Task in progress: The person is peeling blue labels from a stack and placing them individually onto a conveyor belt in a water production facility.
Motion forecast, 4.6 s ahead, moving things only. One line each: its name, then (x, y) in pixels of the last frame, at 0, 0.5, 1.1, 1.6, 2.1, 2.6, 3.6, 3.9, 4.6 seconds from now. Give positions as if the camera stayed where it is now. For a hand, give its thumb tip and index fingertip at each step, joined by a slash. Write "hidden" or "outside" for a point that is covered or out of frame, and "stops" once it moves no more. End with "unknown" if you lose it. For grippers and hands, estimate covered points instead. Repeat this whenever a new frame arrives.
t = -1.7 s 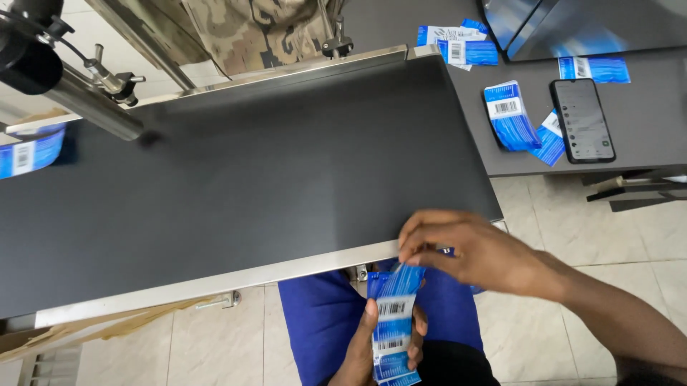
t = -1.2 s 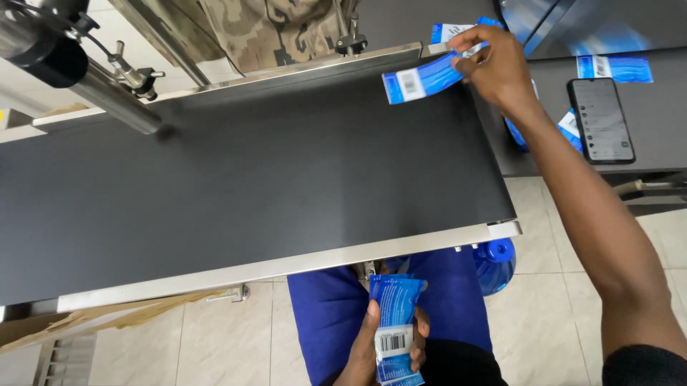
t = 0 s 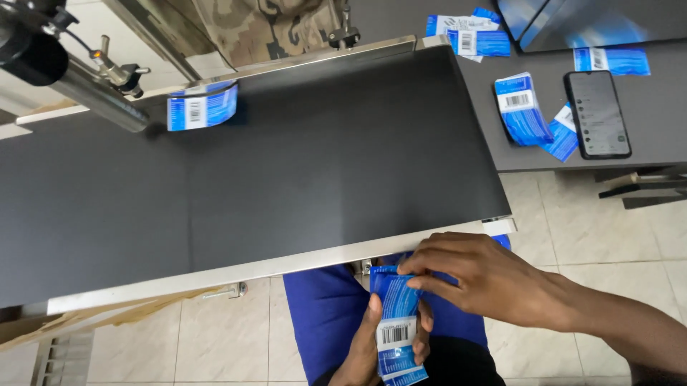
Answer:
blue barcode label: hidden (399, 286) (418, 62) (323, 80) (323, 80) (323, 80) hidden hidden hidden
blue barcode label: hidden hidden hidden hidden hidden (414, 152) (261, 96) stops
blue barcode label: hidden hidden hidden hidden hidden hidden hidden (404, 278) (390, 70)
left hand: (376, 295)/(428, 320) (373, 298)/(428, 290) (364, 294)/(416, 277) (364, 291)/(416, 275) (372, 296)/(419, 298) (371, 296)/(424, 279) (372, 288)/(426, 322) (374, 295)/(427, 320) (359, 289)/(414, 274)
right hand: (411, 284)/(401, 274) (421, 250)/(410, 252) (455, 48)/(448, 30) (416, 150)/(416, 144) (406, 279)/(398, 273) (439, 121)/(441, 104) (400, 276)/(385, 265) (419, 242)/(410, 238) (427, 50)/(427, 41)

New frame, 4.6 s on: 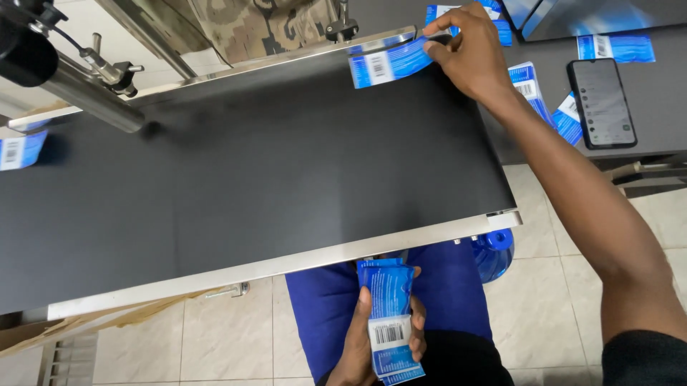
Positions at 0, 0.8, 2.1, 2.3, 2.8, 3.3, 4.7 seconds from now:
stack of blue labels: (390, 322) (397, 327) (379, 319) (385, 317) (394, 336) (387, 322) (460, 269)
blue barcode label: (390, 63) (177, 113) hidden hidden hidden hidden hidden
blue barcode label: hidden hidden hidden hidden (395, 299) (404, 75) hidden
left hand: (363, 289)/(419, 272) (372, 293)/(427, 326) (353, 290)/(409, 271) (360, 286)/(416, 268) (369, 291)/(422, 293) (361, 290)/(416, 271) (441, 277)/(442, 252)
right hand: (428, 43)/(428, 33) (401, 282)/(390, 272) (424, 84)/(421, 72) (394, 254)/(387, 232) (402, 263)/(396, 263) (434, 57)/(434, 37) (462, 267)/(464, 260)

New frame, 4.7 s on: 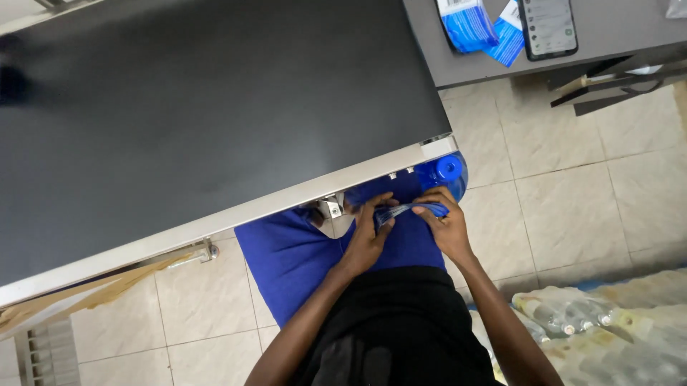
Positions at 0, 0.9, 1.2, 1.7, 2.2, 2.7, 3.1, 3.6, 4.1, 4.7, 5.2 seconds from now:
stack of blue labels: (410, 209) (407, 207) (406, 206) (401, 213) (400, 220) (400, 219) (398, 215) (401, 216) (401, 221) (394, 273) (397, 261)
left hand: (392, 220)/(391, 195) (392, 209)/(384, 202) (387, 207)/(381, 203) (378, 213)/(385, 218) (379, 213)/(381, 224) (387, 233)/(384, 223) (386, 217)/(384, 216) (389, 220)/(384, 210) (393, 223)/(387, 218) (362, 214)/(408, 224) (392, 265)/(399, 249)
right hand: (412, 207)/(414, 200) (401, 213)/(409, 201) (404, 206)/(407, 200) (414, 220)/(410, 218) (412, 235)/(406, 231) (410, 234)/(406, 228) (405, 226)/(403, 223) (408, 221)/(407, 219) (410, 224)/(409, 222) (402, 254)/(399, 254) (402, 249)/(402, 251)

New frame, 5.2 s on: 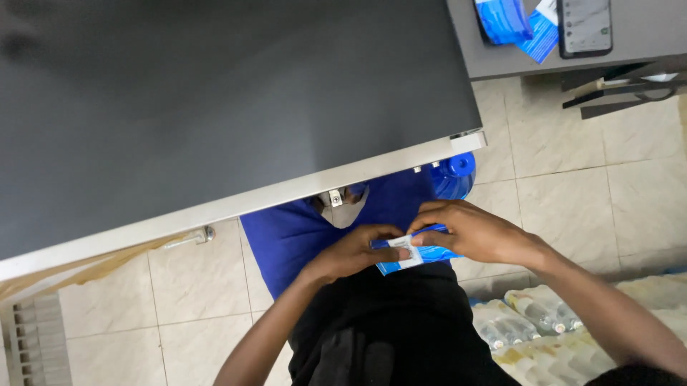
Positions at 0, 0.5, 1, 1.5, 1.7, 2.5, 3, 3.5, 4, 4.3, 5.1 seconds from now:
stack of blue labels: (410, 251) (415, 226) (416, 203) (418, 199) (415, 204) (411, 199) (400, 260) (406, 252) (392, 232) (406, 234) (395, 254)
left hand: (404, 255)/(411, 239) (404, 226)/(405, 212) (403, 217)/(413, 215) (411, 205)/(412, 203) (410, 197)/(405, 191) (415, 215)/(399, 202) (404, 219)/(446, 261) (407, 243)/(420, 263) (387, 220)/(414, 235) (403, 222)/(438, 249) (387, 246)/(428, 268)
right hand: (418, 239)/(416, 241) (427, 219)/(421, 213) (421, 223)/(418, 217) (422, 211)/(419, 205) (419, 207)/(421, 196) (421, 210)/(418, 204) (407, 247)/(405, 242) (559, 109)/(557, 110) (594, 47)/(613, 16) (523, 176)/(522, 172) (488, 84)/(495, 82)

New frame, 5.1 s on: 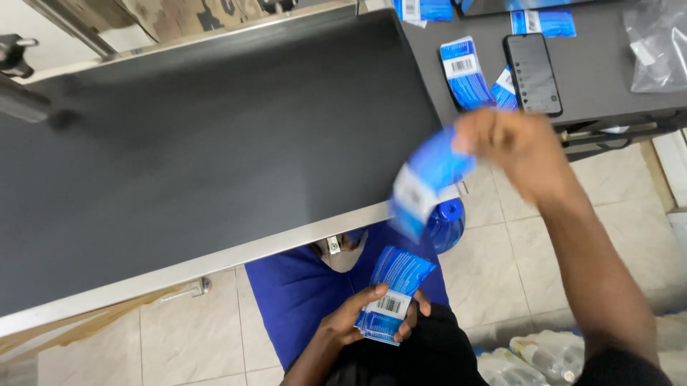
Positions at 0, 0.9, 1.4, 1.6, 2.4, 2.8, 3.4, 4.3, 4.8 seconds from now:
stack of blue labels: (394, 296) (371, 278) (384, 291) (380, 297) (373, 287) (370, 279) (389, 310) (365, 328) (371, 305)
blue barcode label: (425, 182) (281, 43) (281, 43) (281, 43) hidden hidden hidden hidden hidden
blue barcode label: hidden hidden hidden hidden (354, 43) (296, 34) (296, 34) hidden hidden
blue barcode label: hidden hidden hidden hidden hidden hidden hidden (378, 282) (369, 91)
left hand: (385, 288)/(425, 309) (367, 265)/(397, 283) (375, 280)/(417, 299) (371, 289)/(415, 306) (360, 272)/(400, 291) (364, 267)/(395, 283) (379, 296)/(424, 303) (353, 301)/(409, 314) (359, 291)/(396, 315)
right hand: (461, 146)/(467, 145) (398, 61)/(402, 68) (397, 267)/(380, 248) (393, 261)/(376, 242) (380, 18)/outside (390, 28)/(393, 27) (410, 276)/(401, 268) (382, 252)/(369, 249) (398, 59)/(404, 52)

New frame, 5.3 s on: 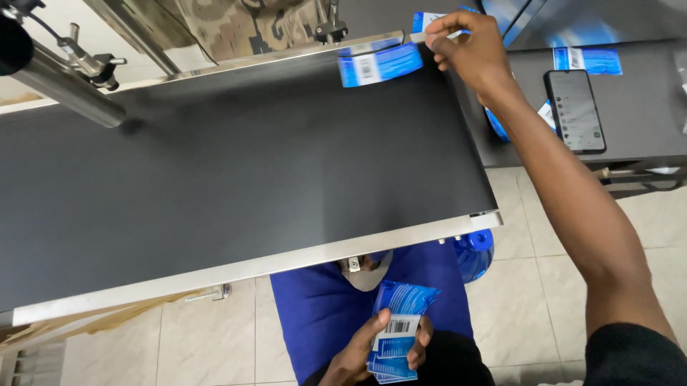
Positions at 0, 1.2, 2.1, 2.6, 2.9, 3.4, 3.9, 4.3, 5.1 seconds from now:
blue barcode label: hidden (402, 99) (260, 84) (260, 84) (260, 84) hidden hidden hidden hidden
blue barcode label: hidden hidden hidden (417, 240) (407, 82) (346, 70) (346, 70) (346, 70) hidden
blue barcode label: hidden hidden hidden hidden hidden hidden hidden (407, 151) (322, 76)
left hand: (389, 311)/(423, 337) (394, 320)/(438, 298) (397, 305)/(440, 324) (393, 308)/(434, 283) (393, 310)/(434, 285) (390, 306)/(432, 283) (398, 308)/(440, 332) (391, 311)/(432, 284) (380, 303)/(422, 277)
right hand: (429, 40)/(428, 35) (428, 76)/(428, 53) (423, 284)/(402, 272) (444, 202)/(438, 197) (438, 57)/(441, 44) (445, 65)/(444, 64) (425, 288)/(406, 271) (439, 132)/(436, 110) (421, 165)/(419, 158)

